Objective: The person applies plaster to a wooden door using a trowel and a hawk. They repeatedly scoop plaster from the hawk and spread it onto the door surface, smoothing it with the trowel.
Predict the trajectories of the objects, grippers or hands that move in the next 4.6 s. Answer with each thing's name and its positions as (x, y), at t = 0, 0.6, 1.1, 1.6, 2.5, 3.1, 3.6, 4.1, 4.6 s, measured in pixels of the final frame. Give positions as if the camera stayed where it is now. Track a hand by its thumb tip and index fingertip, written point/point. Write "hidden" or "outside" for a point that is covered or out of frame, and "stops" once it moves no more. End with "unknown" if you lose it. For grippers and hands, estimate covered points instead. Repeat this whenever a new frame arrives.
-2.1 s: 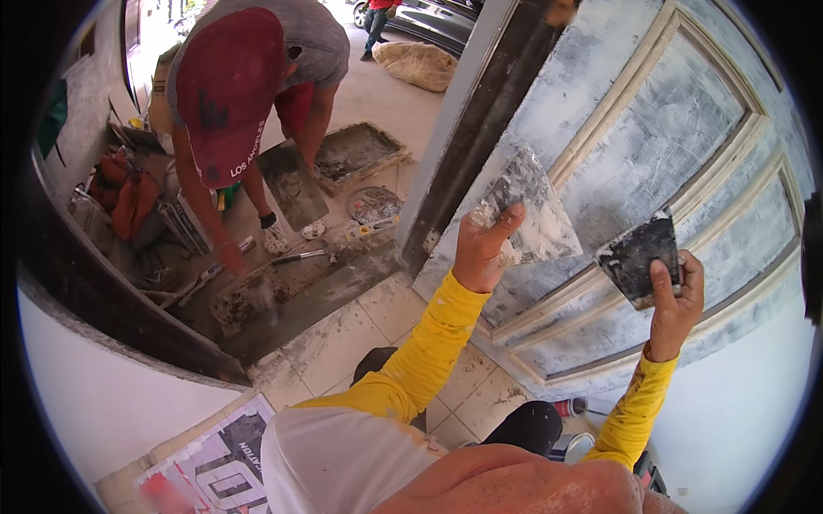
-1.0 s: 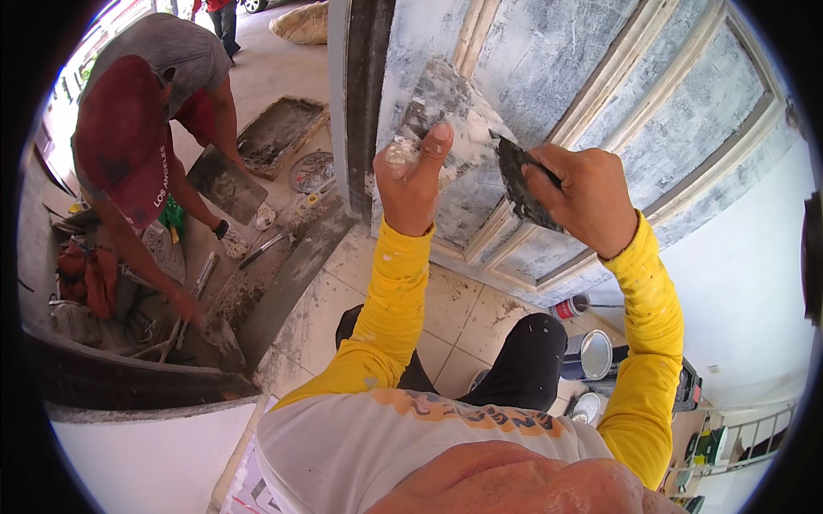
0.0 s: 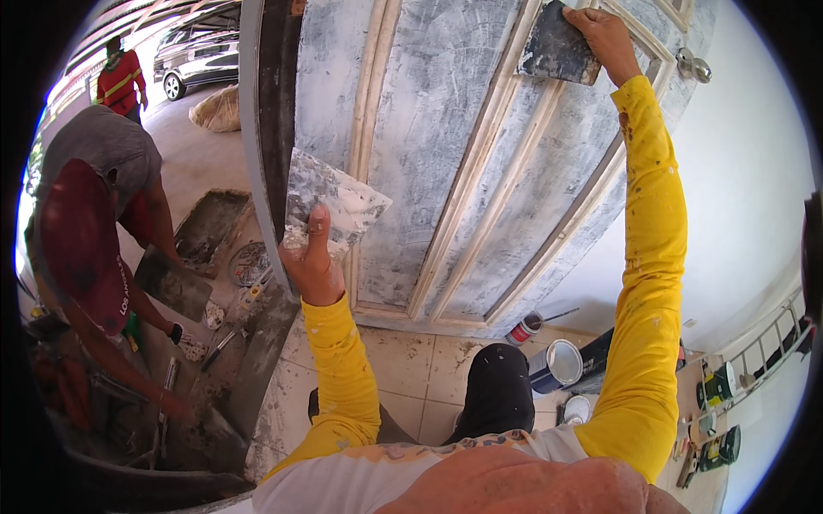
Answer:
wide metal plate covered in white plaster (hawk): (332, 203) (338, 200) (336, 202) (338, 202) (326, 206) (330, 208) (341, 203) (353, 202) (337, 201)
dark rectangular putty scraper (trowel): (559, 45) (568, 50) (560, 47) (563, 43) (532, 75) (469, 183) (447, 209) (410, 170) (569, 40)
left hand: (322, 214)/(311, 199) (327, 208)/(329, 199) (328, 211)/(317, 195) (326, 212)/(324, 200) (326, 217)/(315, 195) (334, 211)/(316, 187) (332, 205)/(334, 196) (345, 213)/(338, 200) (329, 217)/(307, 190)
right hand: (570, 23)/(569, 23) (581, 16)/(587, 25) (566, 16)/(584, 36) (570, 15)/(579, 20) (528, 30)/(543, 49) (438, 150)/(467, 140) (418, 183)/(446, 174) (420, 172)/(448, 172) outside/(592, 22)

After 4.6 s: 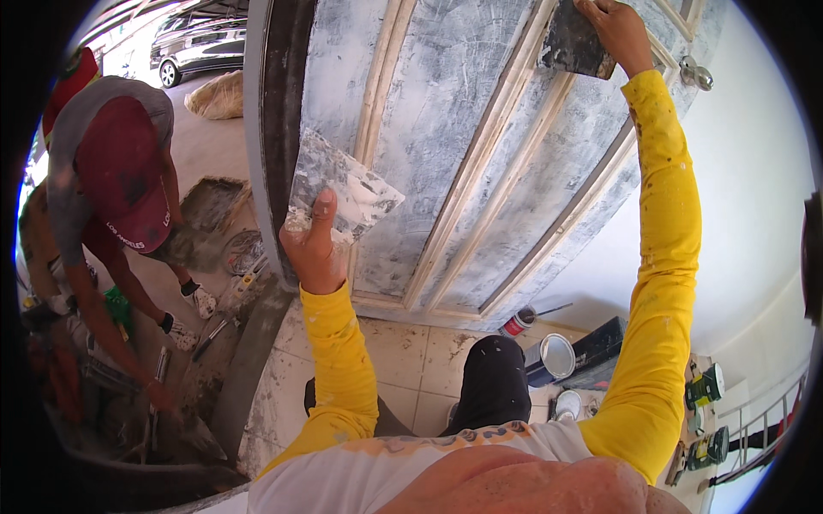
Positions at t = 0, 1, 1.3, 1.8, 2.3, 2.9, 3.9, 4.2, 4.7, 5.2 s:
wide metal plate covered in white plaster (hawk): (341, 189) (341, 195) (347, 194) (347, 192) (364, 201) (383, 266) (423, 332) (377, 354) outside outside
dark rectangular putty scraper (trowel): (576, 41) (578, 39) (578, 27) (580, 28) (565, 178) (422, 360) (429, 354) (432, 351) outside outside
left hand: (332, 205)/(311, 176) (327, 201)/(321, 188) (336, 200)/(329, 186) (333, 197)/(329, 183) (358, 201)/(350, 177) (366, 254)/(378, 250) (398, 319)/(404, 325) (345, 367)/(359, 375) unknown
right hand: (586, 4)/(600, 25) (581, 9)/(596, 25) outside/(607, 5) (589, 3)/(597, 7) (557, 128)/(559, 136) (408, 352)/(413, 341) (417, 405)/(416, 400) (422, 358)/(406, 375) outside outside

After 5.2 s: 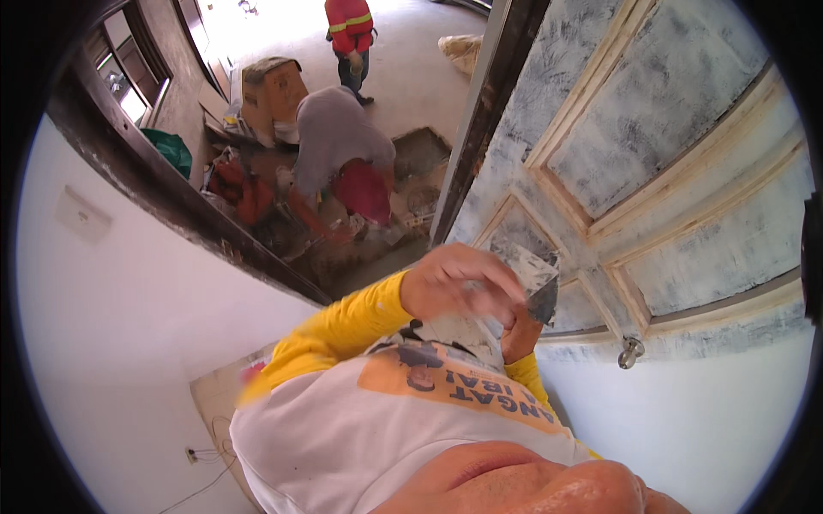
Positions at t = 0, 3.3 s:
wide metal plate covered in white plaster (hawk): (525, 267) (525, 315)
dark rectangular putty scraper (trowel): (543, 301) (545, 338)
right hand: (510, 299)/(517, 292) (524, 338)/(523, 334)

